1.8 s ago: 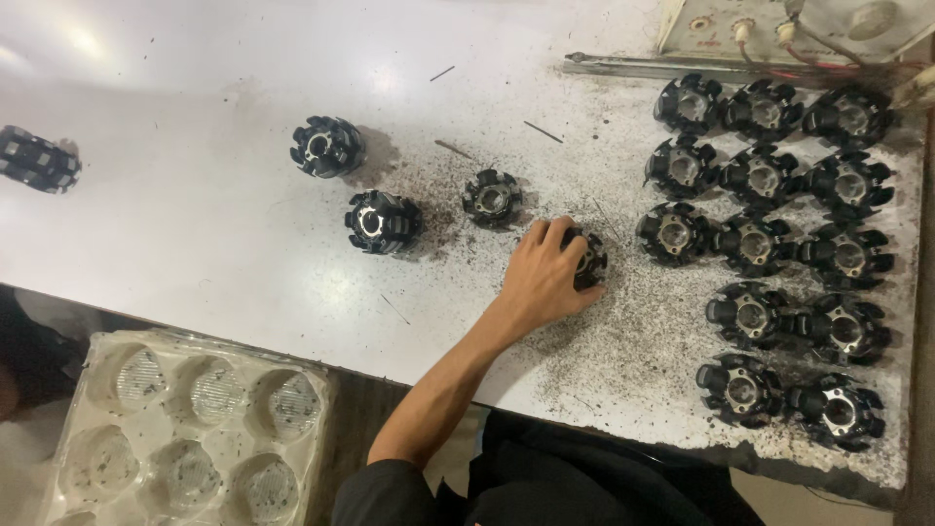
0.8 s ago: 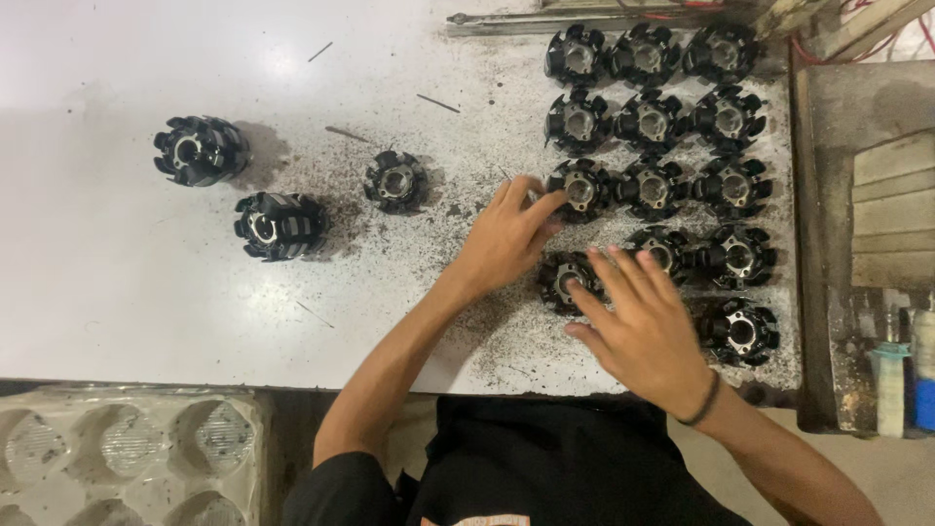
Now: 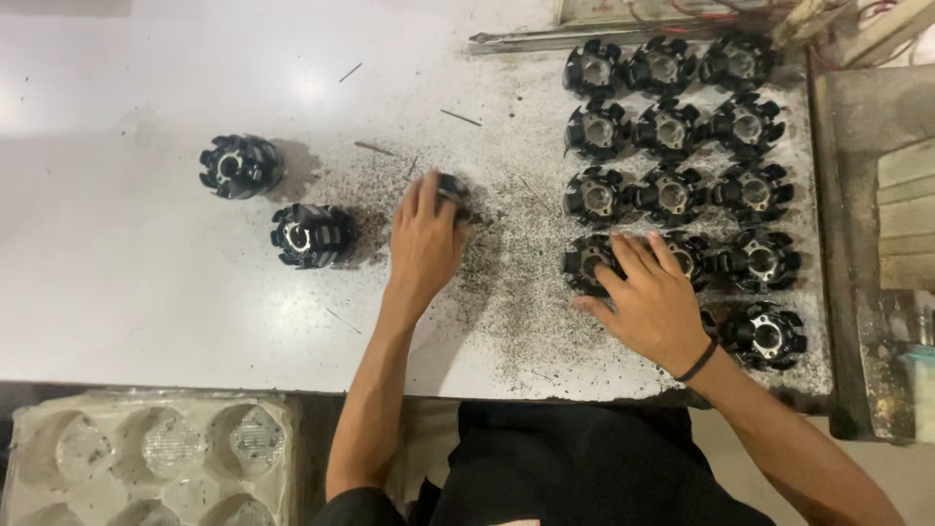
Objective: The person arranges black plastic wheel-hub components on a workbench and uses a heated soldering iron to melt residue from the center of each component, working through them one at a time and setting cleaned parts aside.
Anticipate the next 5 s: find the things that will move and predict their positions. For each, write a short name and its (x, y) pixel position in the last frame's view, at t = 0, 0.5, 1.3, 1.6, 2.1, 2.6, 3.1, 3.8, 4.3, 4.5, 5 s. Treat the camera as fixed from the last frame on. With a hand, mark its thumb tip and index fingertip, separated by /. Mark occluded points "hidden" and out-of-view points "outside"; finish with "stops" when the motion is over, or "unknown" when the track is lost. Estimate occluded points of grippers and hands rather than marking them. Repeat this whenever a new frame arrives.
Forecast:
black hub with metal center: (444, 200) (600, 354) (605, 334) (597, 332) stops
black hub with metal center: (301, 235) (301, 235) (301, 235) (310, 232) (495, 232) (501, 108) (525, 89) (520, 74) stops
black hub with metal center: hidden hidden hidden hidden (323, 232) (465, 203) (524, 167) (525, 138) stops
black hub with metal center: hidden hidden hidden hidden hidden (327, 230) (327, 230) (332, 227) (526, 202) stops
left hand: (464, 228)/(451, 207) (569, 337)/(598, 316) (575, 237)/(585, 197) (364, 219)/(316, 213) (467, 250)/(467, 218) (465, 238)/(462, 216) (532, 121)/(531, 84) (371, 222)/(331, 222) (508, 198)/(520, 167) (526, 160)/(529, 127) (304, 131)/(250, 122)
right hand: (581, 304)/(602, 270) (612, 362)/(609, 320) (599, 343)/(620, 307) (604, 304)/(620, 265) (511, 267)/(498, 231) (504, 142)/(507, 119) (513, 206)/(530, 181) (523, 182)/(530, 146) (536, 250)/(539, 214) (526, 235)/(539, 212) (534, 249)/(542, 208)

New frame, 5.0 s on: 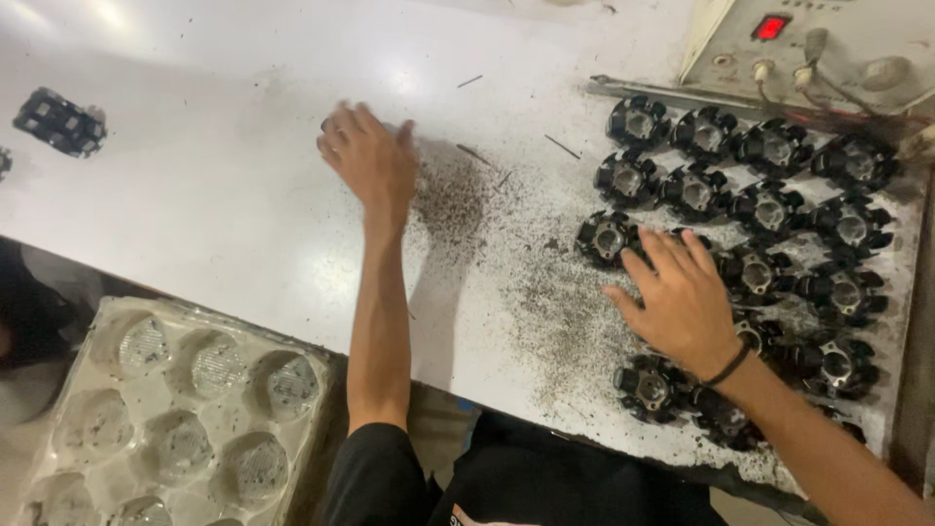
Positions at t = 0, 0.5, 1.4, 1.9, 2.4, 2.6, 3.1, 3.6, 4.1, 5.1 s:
black hub with metal center: (348, 140) (451, 198) (591, 297) (594, 304) stops
black hub with metal center: hidden hidden (566, 374) (584, 366) stops
black hub with metal center: hidden hidden (478, 207) (498, 261) (523, 267) (529, 178) (582, 113) (588, 121) stops
thin solder wire: hidden hidden hidden hidden hidden hidden hidden hidden (582, 485) outside
left hand: (424, 123)/(380, 103) (473, 233)/(465, 214) (550, 392)/(557, 359) (491, 302)/(492, 267) (504, 306)/(502, 264) (544, 374)/(542, 351) (547, 464)/(557, 435) (526, 450)/(532, 434) (466, 431)/(464, 426) outside
right hand: (606, 290)/(625, 253) (606, 273)/(618, 246) (606, 336)/(600, 302) (572, 409)/(592, 369) (528, 296)/(531, 262) (534, 206)/(539, 190) (566, 139)/(576, 111) (617, 439)/(598, 410) outside outside

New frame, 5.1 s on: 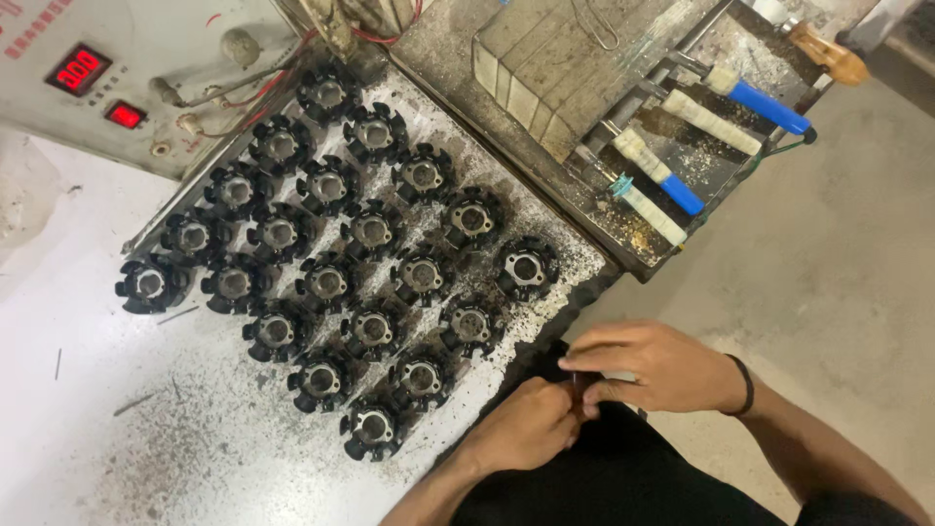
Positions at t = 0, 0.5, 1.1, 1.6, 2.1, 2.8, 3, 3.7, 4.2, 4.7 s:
soldering iron with white taped handle: (700, 115) (700, 115) (701, 122) (708, 137) (574, 290) (751, 276) (677, 284) (648, 322) (629, 319) (625, 314)
thin solder wire: (574, 386) (576, 370) (605, 392) hidden hidden (529, 289) hidden hidden hidden hidden
left hand: (581, 410)/(586, 418) (562, 383)/(569, 373) (591, 394)/(593, 377) (591, 400)/(611, 376) (604, 330)/(614, 317) (527, 305)/(516, 287) (513, 317)/(516, 291) (508, 330)/(508, 306) (516, 329)/(517, 306) (518, 334)/(523, 306)
right hand: (598, 398)/(572, 370) (626, 297)/(633, 294) (714, 134)/(725, 119) (716, 164)/(741, 155) (610, 325)/(631, 308) (771, 305)/(739, 266) (705, 306)/(684, 281) (676, 335)/(670, 322) (659, 336)/(650, 309) (660, 333)/(650, 307)

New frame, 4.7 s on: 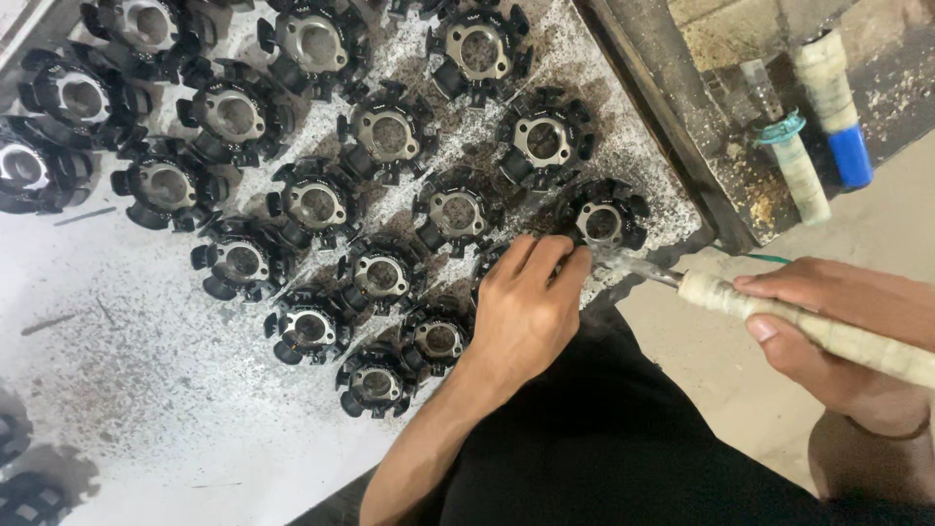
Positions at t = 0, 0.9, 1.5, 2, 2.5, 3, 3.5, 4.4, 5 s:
soldering iron with white taped handle: (752, 311) (750, 318) (737, 224) (719, 226) (723, 143) (699, 106) (665, 53) outside outside
thin solder wire: hidden hidden (429, 385) (419, 374) (409, 363) (400, 354) (408, 345) (401, 297) (374, 279)
left hand: (566, 281)/(584, 252) (568, 279)/(585, 248) (506, 195)/(518, 155) (532, 211)/(535, 183) (422, 133)/(438, 93) (460, 119)/(471, 92) (485, 125)/(485, 68) (407, 20)/(415, 4) outside
right hand: (757, 317)/(754, 282) (760, 331)/(749, 291) (756, 226)/(751, 202) (732, 240)/(725, 197) (757, 146)/(749, 121) (731, 108)/(721, 93) (684, 51)/(677, 28) outside outside

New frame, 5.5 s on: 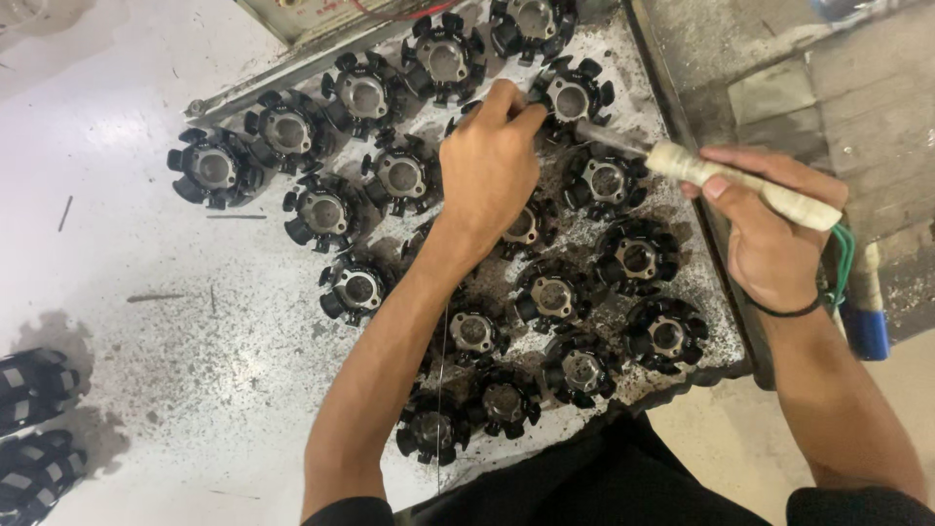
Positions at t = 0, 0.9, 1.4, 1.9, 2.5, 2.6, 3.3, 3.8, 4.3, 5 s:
soldering iron with white taped handle: (704, 175) (742, 257) (737, 247) (690, 82) (671, 39) (667, 30) outside (584, 71) outside (628, 176)
thin solder wire: (444, 351) (455, 395) (455, 407) (423, 318) (436, 326) (437, 325) (417, 320) (409, 357) (416, 355) (410, 403)
left hand: (519, 134)/(538, 119) (562, 215)/(575, 202) (580, 212)/(587, 201) outside (507, 42)/(513, 39) (508, 50)/(517, 40) (431, 47)/(437, 40) (427, 83)/(430, 74) (440, 86)/(442, 69) (451, 168)/(465, 152)
right hand: (718, 182)/(716, 168) (754, 263)/(753, 254) (743, 247)/(748, 223) (709, 89)/(700, 78) (678, 36)/(670, 23) (668, 19)/(662, 10) outside (585, 69)/(576, 60) outside (628, 172)/(626, 165)

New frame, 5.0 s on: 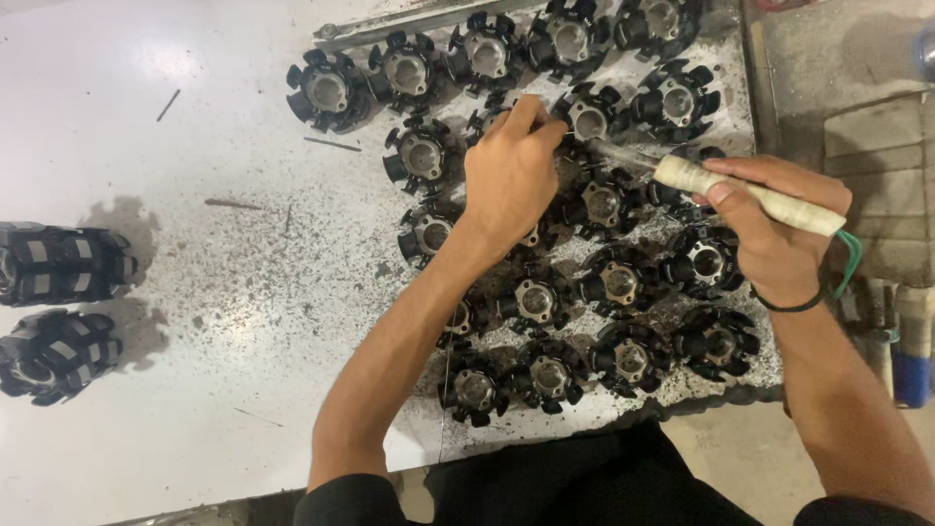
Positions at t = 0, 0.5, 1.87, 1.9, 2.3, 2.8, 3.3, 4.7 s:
soldering iron with white taped handle: (716, 187) (705, 143) (729, 271) (728, 272) (723, 258) (756, 241) (740, 366) (739, 465)
thin solder wire: (449, 365) (451, 366) (462, 263) (462, 265) (467, 263) (442, 299) (496, 291) (475, 440)
left hand: (540, 150)/(558, 137) (553, 155)/(567, 137) (552, 231)/(575, 212) (555, 232)/(577, 213) (568, 243)/(585, 219) (557, 223)/(568, 211) (574, 313)/(590, 291) (581, 389)/(602, 367)
right hand: (718, 183)/(716, 177) (705, 134)/(701, 125) (732, 266)/(730, 256) (731, 265)/(729, 255) (716, 250)/(720, 233) (764, 240)/(749, 237) (749, 367)/(746, 348) (750, 470)/(751, 450)

